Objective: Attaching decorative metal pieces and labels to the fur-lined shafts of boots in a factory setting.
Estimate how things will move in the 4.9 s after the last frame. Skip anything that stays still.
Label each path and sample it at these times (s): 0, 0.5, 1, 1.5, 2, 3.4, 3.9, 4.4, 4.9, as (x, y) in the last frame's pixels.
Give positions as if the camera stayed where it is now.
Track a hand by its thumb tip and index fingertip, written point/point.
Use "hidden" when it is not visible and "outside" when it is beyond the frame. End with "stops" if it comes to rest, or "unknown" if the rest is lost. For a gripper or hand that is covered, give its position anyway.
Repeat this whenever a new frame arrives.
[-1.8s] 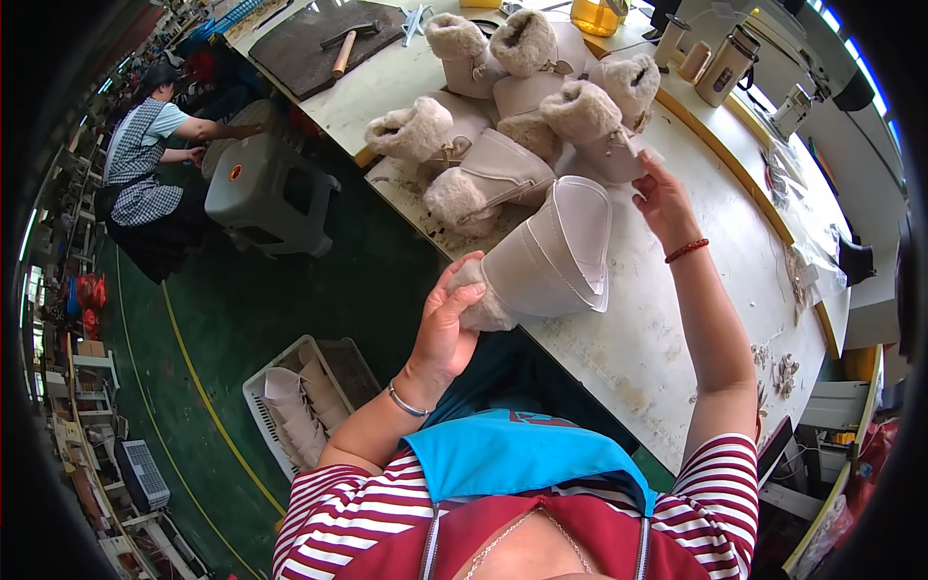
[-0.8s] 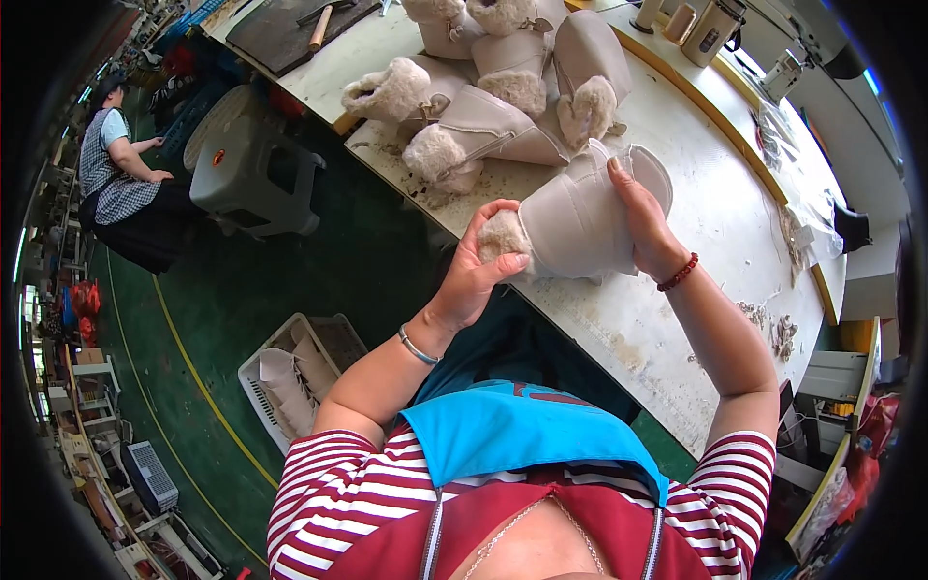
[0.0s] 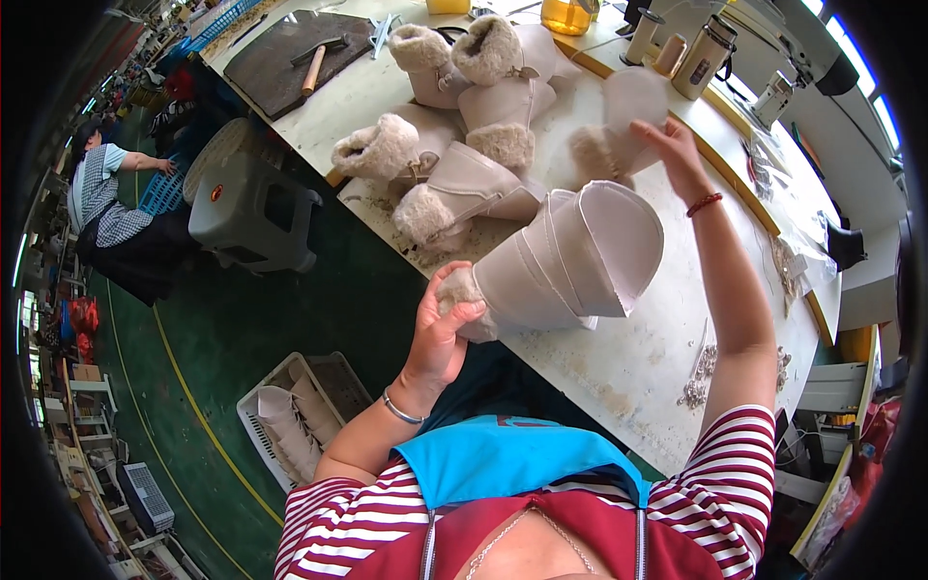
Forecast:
stack of nested beige boot uppers: (548, 267) (557, 300) (551, 290) (567, 274) (549, 271) (539, 261) (557, 249) (568, 244) (570, 244)
beige fur-lined boot upper: (621, 128) (683, 272) (663, 271) (653, 251) (603, 255) hidden hidden hidden hidden
beige fur-lined boot upper: (461, 194) (461, 194) (461, 194) (461, 194) (461, 194) (669, 252) (640, 241) (658, 243) (656, 250)
left hand: (478, 307)/(465, 263) (511, 346)/(494, 301) (495, 333)/(480, 287) (488, 313)/(475, 268) (491, 301)/(475, 266) (466, 275)/(457, 246) (462, 238)/(465, 221) (383, 182)/(368, 157) (361, 178)/(341, 141)
right hand: (635, 125)/(635, 124) (695, 196)/(685, 210) (665, 235)/(656, 229) (615, 217)/(605, 225) (631, 186)/(622, 214) (665, 275)/(659, 235) (611, 259)/(591, 237) (632, 241)/(612, 232) (674, 209)/(653, 213)

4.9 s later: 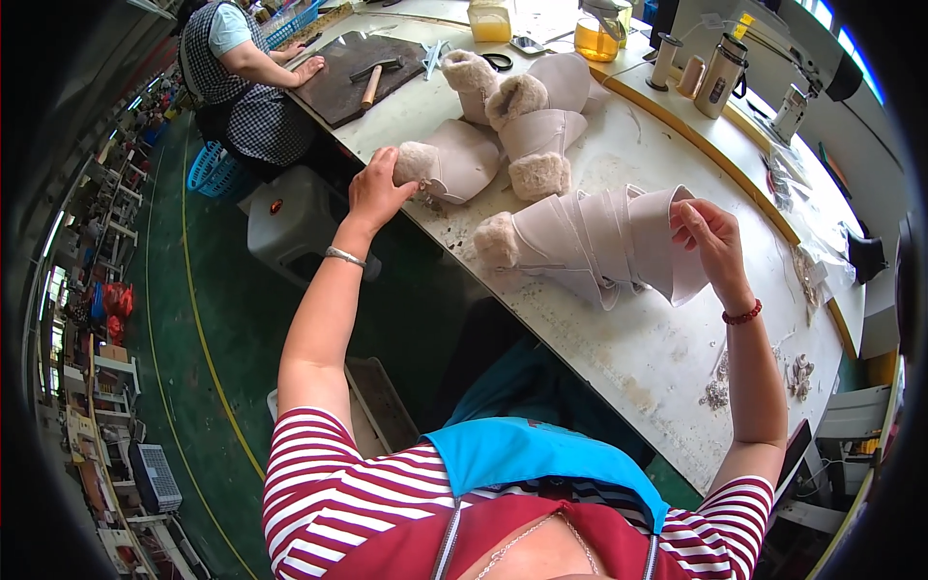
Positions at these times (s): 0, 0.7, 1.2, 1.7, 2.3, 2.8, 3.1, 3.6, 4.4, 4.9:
stack of nested beige boot uppers: (594, 242) (599, 271) (611, 239) (610, 240) (611, 234) (654, 234) (654, 234) (652, 232) (643, 224) (664, 245)
beige fur-lined boot upper: (447, 162) (640, 182) (721, 233) (680, 230) (701, 239) (710, 233) hidden hidden hidden hidden
beige fur-lined boot upper: (536, 90) (536, 90) (536, 90) (536, 90) (542, 87) (674, 93) (768, 204) (732, 247) (723, 247) (753, 259)
beige fur-lined boot upper: (539, 152) (539, 152) (539, 152) (539, 152) (539, 152) (539, 152) (539, 152) (539, 152) (540, 148) (720, 132)
left hand: (413, 183)/(397, 149) (547, 156)/(563, 157) (568, 266)/(558, 196) (578, 262)/(568, 195) (525, 104)/(506, 104) (627, 67)/(640, 70) (714, 176)/(715, 192) (633, 258)/(640, 189) (529, 129)/(505, 113) (680, 190)/(674, 163)
right hand: (685, 207)/(668, 214) (632, 235)/(636, 177) (704, 231)/(704, 228) (661, 213)/(648, 213) (702, 230)/(686, 241) (749, 202)/(773, 162) (765, 249)/(780, 239) (733, 239)/(718, 245) (711, 248)/(692, 248) (779, 249)/(799, 208)

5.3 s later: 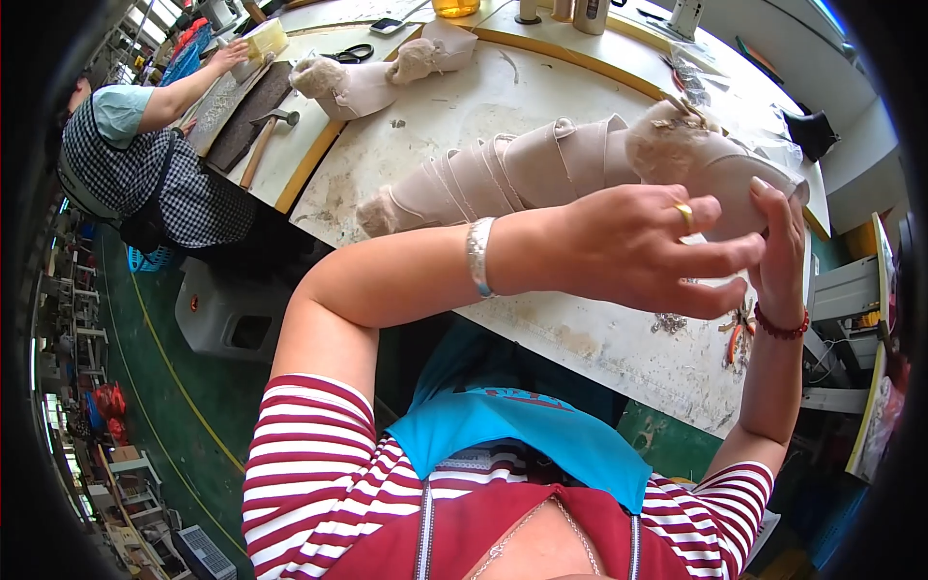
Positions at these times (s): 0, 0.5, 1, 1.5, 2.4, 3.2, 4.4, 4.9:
stack of nested beige boot uppers: (515, 177) (546, 180) (532, 176) (529, 191) (545, 176) (541, 173) (520, 207) (520, 207)
beige fur-lined boot upper: (710, 167) (673, 189) (638, 179) (668, 206) (660, 174) hidden hidden hidden
beige fur-lined boot upper: (432, 52) (432, 52) (432, 52) (451, 47) (663, 76) (660, 147) hidden hidden
beige fur-lined boot upper: (344, 86) (344, 86) (344, 86) (344, 86) (344, 86) (344, 86) (562, 33) (726, 192)
left hand: (693, 260)/(724, 267) (522, 216)/(532, 133) (528, 184)/(524, 123) (434, 82)/(421, 55) (605, 33)/(620, 22) (540, 198)/(537, 125) (425, 45)/(441, 37) (662, 183)/(662, 159)
right hand: (763, 185)/(740, 171) (683, 160)/(661, 166) (639, 140)/(601, 150) (677, 193)/(647, 199) (683, 114)/(682, 87) (642, 147)/(629, 145) (677, 159)/(672, 122) (703, 237)/(721, 201)

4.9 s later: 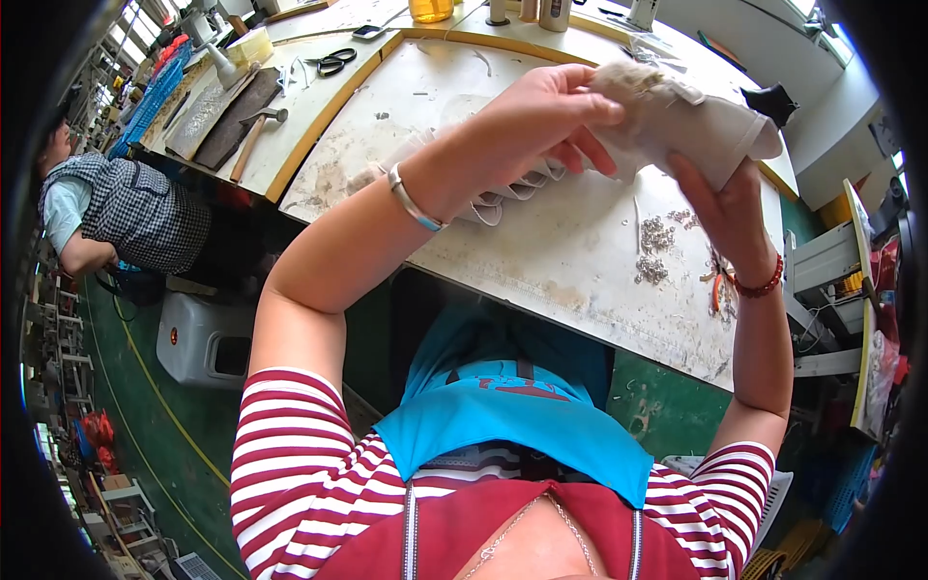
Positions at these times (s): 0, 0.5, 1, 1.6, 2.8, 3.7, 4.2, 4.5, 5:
stack of nested beige boot uppers: (500, 191) (537, 135) (490, 125) (178, 319) (269, 511) (254, 525) (227, 509) (207, 510) (207, 510)
beige fur-lined boot upper: (682, 123) (687, 139) (609, 101) (256, 162) hidden hidden hidden hidden hidden
left hand: (624, 111)/(623, 104) (403, 222)/(390, 146) (417, 220)/(424, 149) (291, 407)/(240, 356) (364, 512)/(344, 531) (307, 492)/(303, 491) (307, 499)/(304, 501) (337, 499)/(337, 505) (321, 477)/(321, 477)
right hand: (669, 163)/(679, 133) (687, 138)/(681, 135) (607, 124)/(595, 120) (308, 190)/(319, 157) (278, 467)/(287, 461) (290, 460)/(298, 453) (275, 440)/(278, 430) (309, 349)/(311, 346) (318, 294)/(323, 294)

